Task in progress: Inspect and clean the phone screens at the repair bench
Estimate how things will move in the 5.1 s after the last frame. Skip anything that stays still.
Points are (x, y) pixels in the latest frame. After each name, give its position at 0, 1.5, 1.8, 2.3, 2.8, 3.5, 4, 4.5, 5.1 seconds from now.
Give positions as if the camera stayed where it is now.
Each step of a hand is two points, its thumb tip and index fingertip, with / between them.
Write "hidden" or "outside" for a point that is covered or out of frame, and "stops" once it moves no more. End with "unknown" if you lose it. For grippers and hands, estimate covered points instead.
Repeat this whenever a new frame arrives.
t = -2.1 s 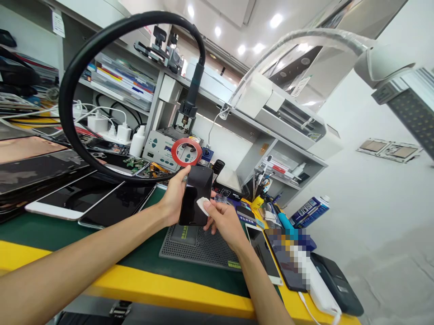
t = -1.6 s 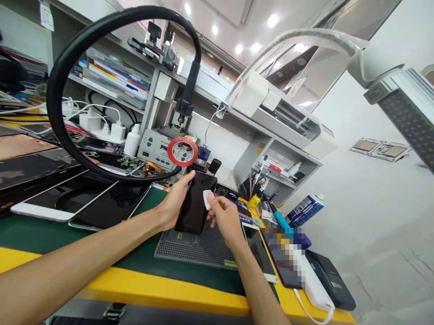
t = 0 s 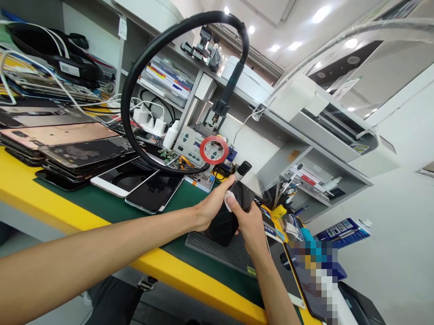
black smartphone: (229, 214) (220, 190) (220, 191) (220, 192) (223, 198) (227, 215) (228, 223) (228, 215) (223, 194)
small white cleaning cloth: (229, 200) (220, 215) (223, 218) (223, 219) (228, 207) (252, 197) (247, 195) (229, 204) (209, 217)
left hand: (236, 178)/(250, 204) (217, 160)/(235, 180) (218, 161)/(236, 181) (219, 162)/(238, 182) (225, 167)/(241, 191) (237, 178)/(249, 217) (244, 187)/(251, 230) (238, 180)/(250, 209) (219, 163)/(238, 185)
right hand: (228, 197)/(231, 196) (219, 210)/(221, 223) (223, 212)/(221, 228) (222, 214)/(221, 229) (228, 204)/(228, 215) (252, 194)/(247, 208) (247, 194)/(242, 201) (228, 200)/(231, 202) (207, 213)/(213, 227)

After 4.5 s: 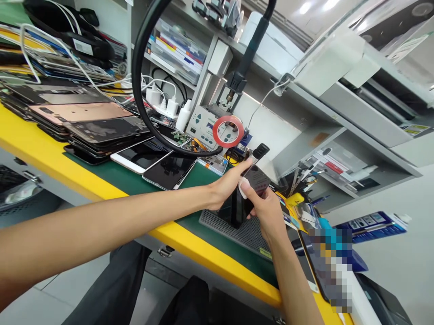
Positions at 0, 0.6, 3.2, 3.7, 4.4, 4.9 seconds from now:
black smartphone: (243, 197) (238, 176) hidden hidden (240, 192) (241, 190)
small white cleaning cloth: (243, 187) (222, 198) hidden hidden (220, 216) (222, 211)
left hand: (254, 162)/(267, 192) (235, 142)/(255, 167) unknown
right hand: (243, 182)/(245, 185) (220, 193)/(226, 208) unknown

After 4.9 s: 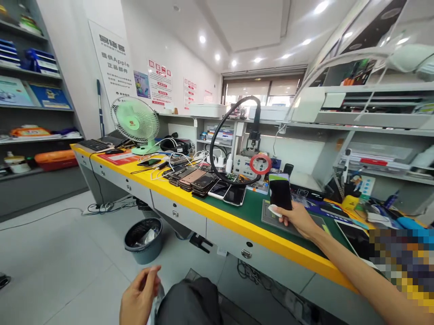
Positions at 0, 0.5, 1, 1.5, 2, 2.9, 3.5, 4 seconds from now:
small white cleaning cloth: (274, 210) (275, 209) (279, 205) (277, 206) (283, 211) (280, 203) (280, 205) (279, 207)
left hand: (160, 265)/(160, 270) (248, 189)/(249, 194) (280, 169)/(298, 181) (277, 169)/(292, 183) (278, 170)/(290, 182) stops
right hand: (272, 207)/(278, 209) (273, 205)/(276, 206) (278, 201)/(278, 206) (276, 204)/(276, 212) (279, 209)/(279, 213) (278, 199)/(279, 213) (278, 202)/(279, 215) (277, 204)/(280, 215)

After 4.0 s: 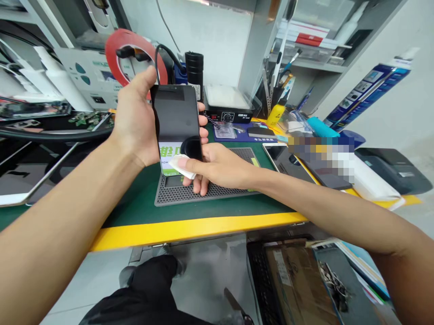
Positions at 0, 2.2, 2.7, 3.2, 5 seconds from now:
black smartphone: (178, 130) hidden hidden (187, 153) (183, 150)
small white cleaning cloth: (182, 166) (178, 170) (184, 114) (167, 97) (156, 113)
right hand: (173, 163)/(186, 181) (164, 170)/(194, 191) (178, 108)/(204, 140) (160, 76)/(194, 115) (152, 103)/(191, 148)

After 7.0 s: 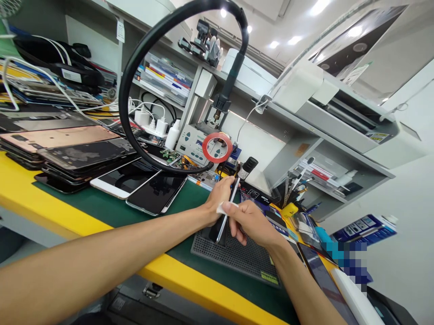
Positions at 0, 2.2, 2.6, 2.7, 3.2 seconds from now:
black smartphone: (227, 211) hidden (224, 204) (221, 200) (213, 190)
small white cleaning cloth: (222, 208) (215, 224) (230, 196) (227, 198) (220, 211)
right hand: (222, 203)/(233, 237) (212, 223)/(222, 256) (232, 190)/(228, 220) (227, 194)/(226, 224) (220, 204)/(214, 227)

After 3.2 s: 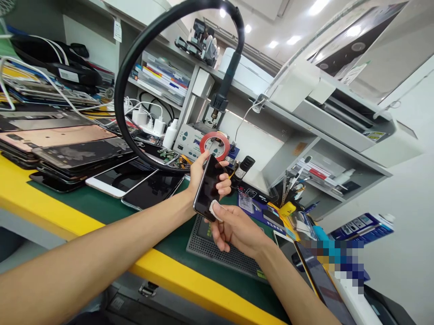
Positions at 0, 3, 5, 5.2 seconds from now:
black smartphone: (209, 189) (221, 210) hidden hidden
small white cleaning cloth: (215, 209) (226, 194) (216, 209) (225, 198)
left hand: (210, 150)/(233, 163) (233, 171)/(230, 195) unknown
right hand: (215, 202)/(209, 226) (226, 193)/(228, 220) (212, 209)/(219, 234) (221, 199)/(224, 226)

